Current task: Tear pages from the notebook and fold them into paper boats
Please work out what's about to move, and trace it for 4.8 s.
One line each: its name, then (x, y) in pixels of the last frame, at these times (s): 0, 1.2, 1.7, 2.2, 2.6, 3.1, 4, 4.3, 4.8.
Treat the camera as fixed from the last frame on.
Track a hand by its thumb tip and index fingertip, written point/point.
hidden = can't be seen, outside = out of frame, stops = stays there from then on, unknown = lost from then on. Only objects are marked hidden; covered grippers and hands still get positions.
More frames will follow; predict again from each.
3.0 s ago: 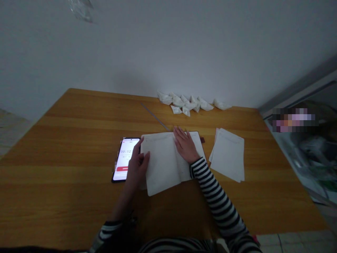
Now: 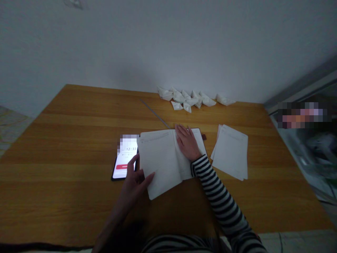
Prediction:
white notebook page: (160, 162) hidden (157, 164) (158, 163) (140, 167) (188, 154) (233, 152) stops
right hand: (178, 137)/(174, 126) (177, 137)/(174, 127) (178, 137)/(174, 126) (178, 136)/(175, 126) (178, 136)/(174, 126) (195, 165)/(190, 170) (247, 156)/(247, 151) (248, 164)/(251, 155) (219, 162)/(215, 154)

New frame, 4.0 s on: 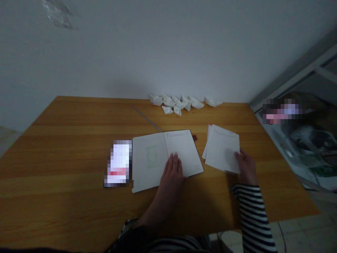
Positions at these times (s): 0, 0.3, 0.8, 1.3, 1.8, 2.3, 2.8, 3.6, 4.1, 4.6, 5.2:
white notebook page: (184, 151) (184, 151) (182, 150) (151, 162) (154, 163) (153, 164) (153, 164) (152, 165) (150, 166) (150, 164) (136, 170)
left hand: (181, 175)/(181, 160) (177, 173)/(179, 161) (178, 168)/(179, 153) (144, 157)/(126, 143) (144, 155)/(130, 145) (144, 156)/(129, 147) unknown
right hand: (236, 153)/(236, 148) (237, 159)/(239, 151) (209, 160)/(205, 153) (164, 166)/(155, 156) (169, 140)/(166, 130) stops

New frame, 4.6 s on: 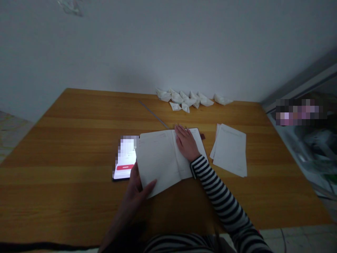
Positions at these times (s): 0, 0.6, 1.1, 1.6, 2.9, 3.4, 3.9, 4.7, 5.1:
white notebook page: (158, 162) (145, 166) (191, 149) (233, 150) stops
white notebook page: hidden hidden hidden (191, 149) (191, 149) (184, 152) (177, 152) (162, 161) (162, 162)
left hand: (155, 179)/(143, 161) (142, 180)/(132, 166) (199, 183)/(208, 167) (188, 176)/(192, 158) (190, 172)/(190, 160) (186, 161)/(187, 168) (173, 157)/(171, 167) (150, 157)/(143, 149) unknown
right hand: (177, 137)/(174, 127) (177, 137)/(173, 127) (200, 161)/(196, 162) (241, 154)/(240, 150) (211, 156)/(209, 143) (193, 171)/(188, 150) (198, 160)/(202, 141) (175, 135)/(169, 126) (176, 135)/(170, 126)

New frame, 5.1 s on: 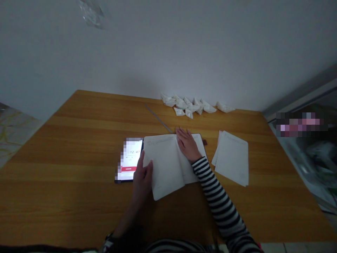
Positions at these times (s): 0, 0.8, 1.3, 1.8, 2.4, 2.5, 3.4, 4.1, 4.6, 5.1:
white notebook page: (164, 165) (164, 167) hidden hidden (163, 169) (163, 171) (160, 170) (160, 171) (158, 175) (166, 169)

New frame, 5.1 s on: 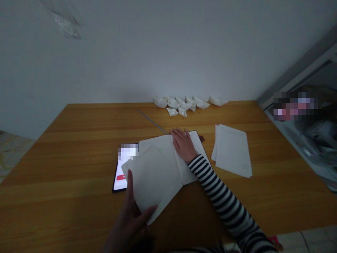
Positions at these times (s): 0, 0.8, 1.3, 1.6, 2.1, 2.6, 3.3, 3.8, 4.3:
white notebook page: (163, 171) (175, 159) (198, 197) (198, 199) (240, 149) (233, 152) stops

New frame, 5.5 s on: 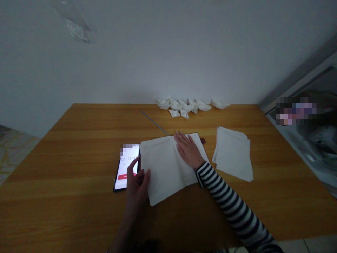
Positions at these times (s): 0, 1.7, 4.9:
white notebook page: (162, 169) (160, 171) (158, 162)
left hand: (153, 170)/(139, 159) (157, 180)/(142, 166) (164, 182)/(148, 159)

